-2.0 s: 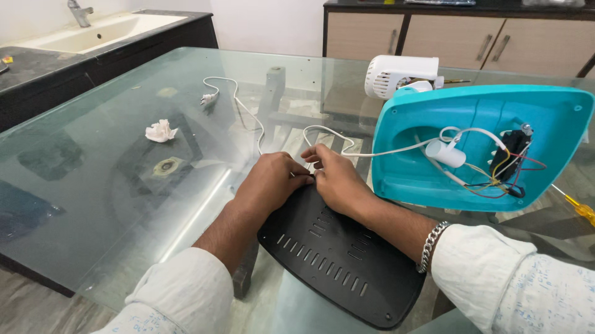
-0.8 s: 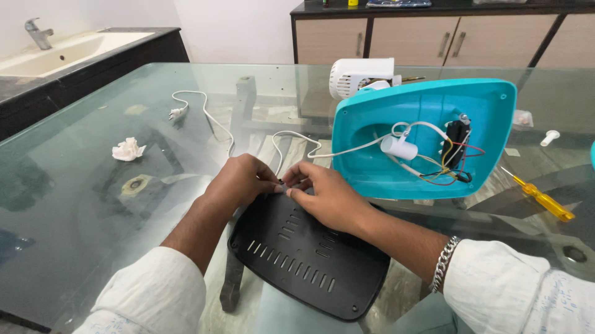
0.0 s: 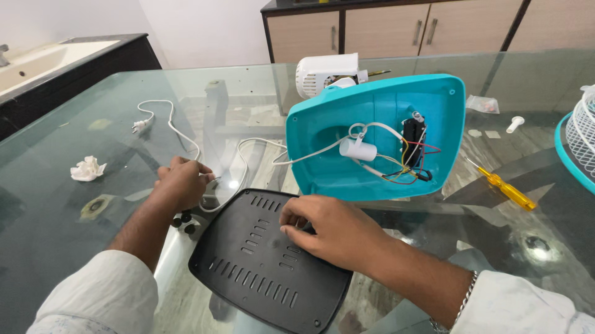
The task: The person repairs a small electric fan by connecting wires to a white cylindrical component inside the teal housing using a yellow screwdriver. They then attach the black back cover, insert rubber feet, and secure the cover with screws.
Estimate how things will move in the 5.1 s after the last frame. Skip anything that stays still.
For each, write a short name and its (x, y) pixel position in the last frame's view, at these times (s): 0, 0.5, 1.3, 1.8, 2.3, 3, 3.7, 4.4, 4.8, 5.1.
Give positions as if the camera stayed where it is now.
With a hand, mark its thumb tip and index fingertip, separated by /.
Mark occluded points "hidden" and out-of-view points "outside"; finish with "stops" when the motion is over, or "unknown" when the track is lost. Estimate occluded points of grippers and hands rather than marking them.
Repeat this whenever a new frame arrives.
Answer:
black vented base cover: (271, 258) (277, 256) (310, 222) (380, 169) (377, 146) (368, 145) (368, 147) (376, 146) (383, 117) (383, 104)
teal fan body with white motor: (375, 137) (375, 137) (375, 137) (375, 137) (375, 137) (366, 86) (364, 88) (367, 87) hidden hidden
left hand: (210, 178)/(209, 177) (225, 218)/(205, 215) (221, 257)/(229, 228) (305, 177)/(299, 173) (305, 155)/(293, 131) (295, 154)/(280, 136) (292, 153)/(276, 120) (300, 149)/(287, 113) (295, 112)/(277, 71) (311, 99)/(276, 50)
right hand: (287, 232)/(286, 224) (333, 270)/(314, 234) (428, 217)/(416, 210) (475, 165)/(465, 163) (464, 138)/(469, 130) (457, 137)/(443, 116) (460, 134)/(443, 117) (483, 121)/(447, 112) (504, 79)/(453, 85) (506, 66)/(459, 72)

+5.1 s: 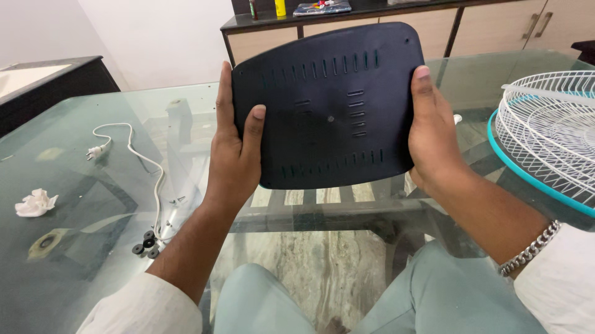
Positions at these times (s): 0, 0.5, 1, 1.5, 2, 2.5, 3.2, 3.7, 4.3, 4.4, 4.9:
black vented base cover: (328, 109) (330, 103) (326, 92) (332, 106) (333, 104) (322, 140) (322, 153) stops
teal fan body with white motor: hidden hidden hidden hidden hidden (302, 76) (309, 98) stops
left hand: (259, 110)/(221, 65) (259, 98)/(225, 54) (252, 86)/(219, 44) (262, 104)/(229, 59) (263, 105)/(228, 63) (257, 139)/(237, 113) (263, 158)/(242, 132) (263, 157)/(240, 131) (271, 161)/(238, 119) (271, 161)/(236, 120) (270, 162)/(233, 123)
right hand: (425, 70)/(394, 77) (432, 92)/(406, 75) (408, 125)/(385, 117) (425, 88)/(395, 89) (427, 65)/(392, 82) (405, 88)/(390, 94) (430, 31)/(421, 28) (408, 37)/(422, 5) (382, 63)/(407, 0) (380, 68)/(406, 3) (366, 104)/(392, 29)

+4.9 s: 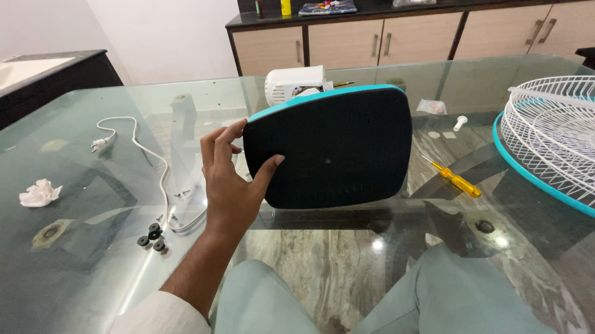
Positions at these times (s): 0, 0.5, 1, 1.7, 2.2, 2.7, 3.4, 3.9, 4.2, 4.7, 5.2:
black vented base cover: (327, 150) (327, 150) (329, 150) (329, 153) (331, 153) (336, 153) stops
teal fan body with white motor: (319, 96) (315, 98) (314, 97) (304, 101) (307, 101) (318, 100) (325, 96) (326, 95) (326, 95) (327, 96) (321, 98)
black rubber foot: hidden hidden hidden (146, 239) (167, 209) (244, 207) (266, 183) (262, 135) (263, 126) (268, 127) (166, 167)
left hand: (277, 159)/(243, 120) (285, 174)/(256, 139) (179, 181)/(170, 161) (149, 248)/(143, 236) (163, 222)/(159, 208) (248, 218)/(237, 199) (264, 191)/(228, 144) (260, 143)/(242, 117) (264, 134)/(255, 112) (270, 136)/(261, 115) (176, 158)/(187, 154)
right hand: (374, 104)/(401, 31) (363, 142)/(384, 104) (369, 140)/(386, 110) (370, 139)/(388, 115) (372, 139)/(389, 114) (376, 140)/(394, 113) (378, 141)/(396, 111) (379, 142)/(396, 112) (379, 142)/(396, 112) (381, 143)/(400, 111) (380, 141)/(395, 113)

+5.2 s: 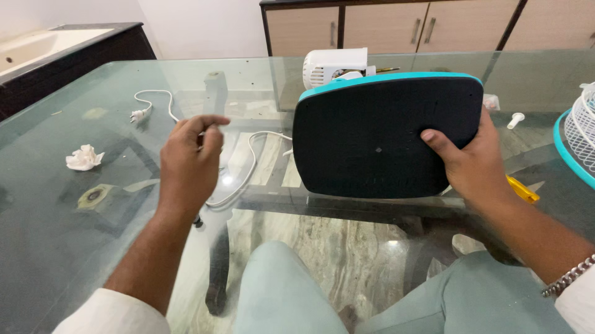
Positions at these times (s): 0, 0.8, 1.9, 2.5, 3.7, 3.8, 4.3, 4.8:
black rubber foot: (200, 140) hidden (265, 87) (406, 105) (403, 88) (400, 82) (444, 93) (450, 88)
small metal screw: hidden (204, 194) hidden (454, 110) (470, 86) (458, 97) (478, 83) (457, 91)
left hand: (210, 133)/(221, 129) (200, 192)/(179, 181) (303, 119)/(275, 109) (449, 116)/(415, 115) (438, 107)/(421, 89) (412, 84)/(417, 87) (452, 104)/(434, 53) (448, 102)/(444, 78)
right hand: (423, 133)/(444, 104) (422, 133)/(446, 108) (421, 136)/(464, 101) (503, 104)/(485, 101) (474, 97)/(471, 93) (473, 100)/(467, 97) (504, 81)/(490, 85) (484, 91)/(467, 95)

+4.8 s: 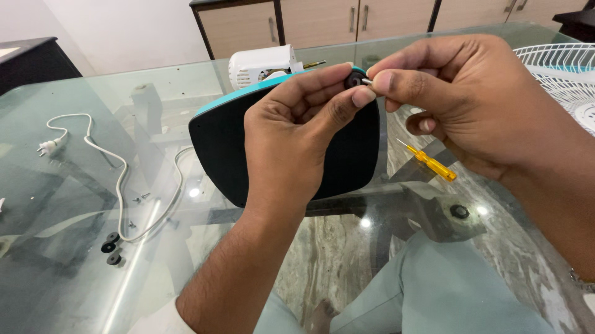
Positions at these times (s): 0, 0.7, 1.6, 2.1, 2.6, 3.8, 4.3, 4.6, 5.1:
yellow screwdriver: (430, 162) (430, 162) (430, 162) (430, 162) (425, 146) hidden hidden hidden hidden
black rubber foot: (356, 80) (358, 78) (362, 79) (365, 100) (354, 103) (367, 89) (369, 92) (369, 92) (362, 89)
left hand: (355, 95)/(349, 70) (356, 103)/(349, 66) (348, 98)/(355, 73) (358, 107)/(362, 94) (353, 110)/(355, 95) (369, 97)/(365, 81) (365, 105)/(364, 89) (368, 103)/(366, 93) (357, 97)/(359, 84)
right hand: (390, 78)/(377, 84) (376, 86)/(369, 58) (381, 88)/(373, 74) (412, 144)/(431, 122) (426, 146)/(428, 145) (431, 133)/(419, 121) (417, 141)/(417, 129) (415, 145)/(413, 129) (405, 139)/(391, 129)

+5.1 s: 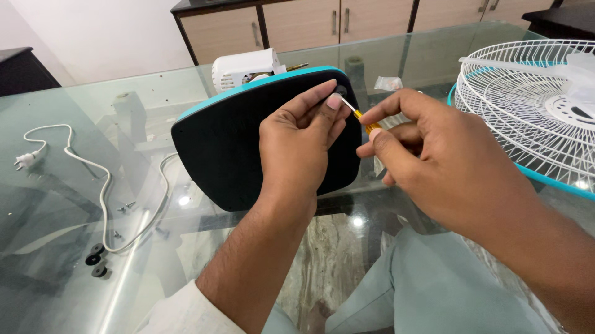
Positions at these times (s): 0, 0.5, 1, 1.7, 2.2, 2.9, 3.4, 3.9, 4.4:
teal fan body with white motor: (253, 83) (253, 83) (253, 83) (253, 83) (237, 90) (223, 95) stops
yellow screwdriver: (374, 128) (376, 127) (377, 126) (374, 122) (373, 120) (380, 123) (379, 128) (384, 110) (374, 119)
left hand: (336, 98)/(338, 85) (339, 97)/(340, 85) (340, 97)/(340, 84) (337, 92)/(336, 88) (341, 103)/(335, 79) (336, 100)/(337, 82) (336, 100)/(337, 81) (346, 104)/(337, 82) (339, 93)/(338, 89)
right hand: (382, 137)/(370, 128) (381, 134)/(371, 126) (384, 133)/(373, 125) (385, 128)/(377, 121) (387, 123)/(376, 112) (365, 138)/(358, 105) (363, 134)/(366, 119) (369, 115)/(396, 98) (362, 136)/(360, 101)

